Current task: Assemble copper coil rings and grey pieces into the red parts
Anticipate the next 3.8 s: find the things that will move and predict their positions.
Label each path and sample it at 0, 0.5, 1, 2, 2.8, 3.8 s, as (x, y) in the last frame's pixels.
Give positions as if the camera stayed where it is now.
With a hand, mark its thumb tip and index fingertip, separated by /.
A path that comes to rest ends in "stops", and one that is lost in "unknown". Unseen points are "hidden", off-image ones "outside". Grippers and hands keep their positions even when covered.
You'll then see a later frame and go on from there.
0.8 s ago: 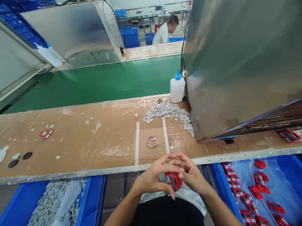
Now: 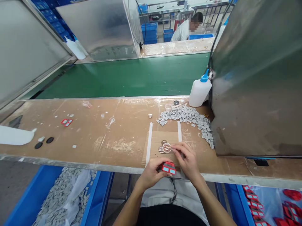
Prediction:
thin wooden glue stick: (170, 148) (176, 149) (176, 162) (178, 161) (168, 147) (168, 147)
right hand: (173, 148)/(169, 149) (184, 151)/(180, 150) (182, 163)/(178, 163) (184, 162)/(181, 162) (193, 126)/(190, 126) (176, 162)/(174, 167)

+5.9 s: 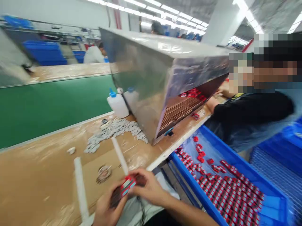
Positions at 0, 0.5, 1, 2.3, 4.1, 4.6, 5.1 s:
red toy car body: (128, 185) (139, 179) (140, 183) (137, 192) (192, 118) stops
left hand: (128, 194)/(127, 184) (132, 186)/(132, 186) (133, 188)/(133, 191) (138, 197)/(139, 185) unknown
right hand: (124, 198)/(124, 178) (135, 188)/(131, 178) (136, 189)/(130, 182) (137, 192)/(142, 196) (196, 123)/(195, 124) unknown

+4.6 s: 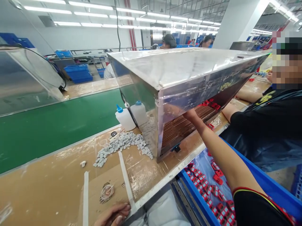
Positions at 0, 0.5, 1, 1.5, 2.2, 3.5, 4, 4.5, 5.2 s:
red toy car body: hidden hidden (156, 204) (112, 215) (115, 212) (116, 209) (115, 210) (115, 212) (112, 218)
thin wooden glue stick: (108, 191) (108, 191) (108, 191) (108, 191) (106, 189) (117, 200) (118, 201) (118, 203) (108, 192)

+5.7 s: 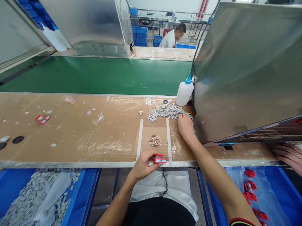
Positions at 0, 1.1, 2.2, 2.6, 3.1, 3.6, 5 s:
red toy car body: (159, 159) (172, 162) (171, 167) (171, 166) (170, 164) (171, 158) (168, 159)
left hand: (160, 162)/(161, 158) (170, 164)/(174, 155) (171, 168)/(174, 162) (169, 167)/(173, 163) (169, 166)/(173, 161) unknown
right hand: (181, 120)/(178, 120) (184, 157)/(181, 157) (177, 162)/(175, 166) (176, 165)/(174, 170) (173, 171)/(171, 157) (170, 165)/(172, 154) (173, 161)/(172, 163)

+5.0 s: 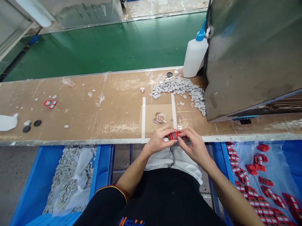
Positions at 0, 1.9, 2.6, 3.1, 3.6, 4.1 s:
red toy car body: (174, 136) outside outside hidden hidden hidden
red toy car body: hidden hidden (196, 146) (157, 134) (158, 133) (163, 134)
thin wooden glue stick: (162, 119) (162, 119) (162, 119) (162, 119) (164, 116) (171, 128)
left hand: (177, 139)/(179, 132) (179, 139)/(177, 137) (199, 149)/(205, 134) (165, 137)/(165, 123) (163, 139)/(164, 126) (165, 137)/(167, 129)

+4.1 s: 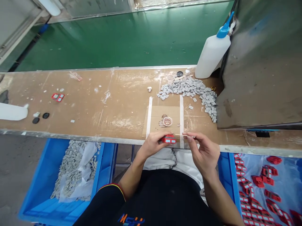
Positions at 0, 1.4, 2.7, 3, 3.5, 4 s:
red toy car body: (169, 139) (170, 140) (175, 140) (174, 142) stops
thin wooden glue stick: (179, 135) (174, 136) (170, 122) stops
left hand: (171, 142)/(173, 134) (170, 142)/(172, 137) (175, 144)/(180, 134) (177, 145)/(179, 136) (177, 145)/(178, 139) (174, 143)/(178, 141)
right hand: (187, 136)/(184, 134) (179, 140)/(174, 140) (192, 123)/(188, 124) (182, 139)/(178, 140) (180, 137)/(178, 141) (179, 141)/(177, 147)

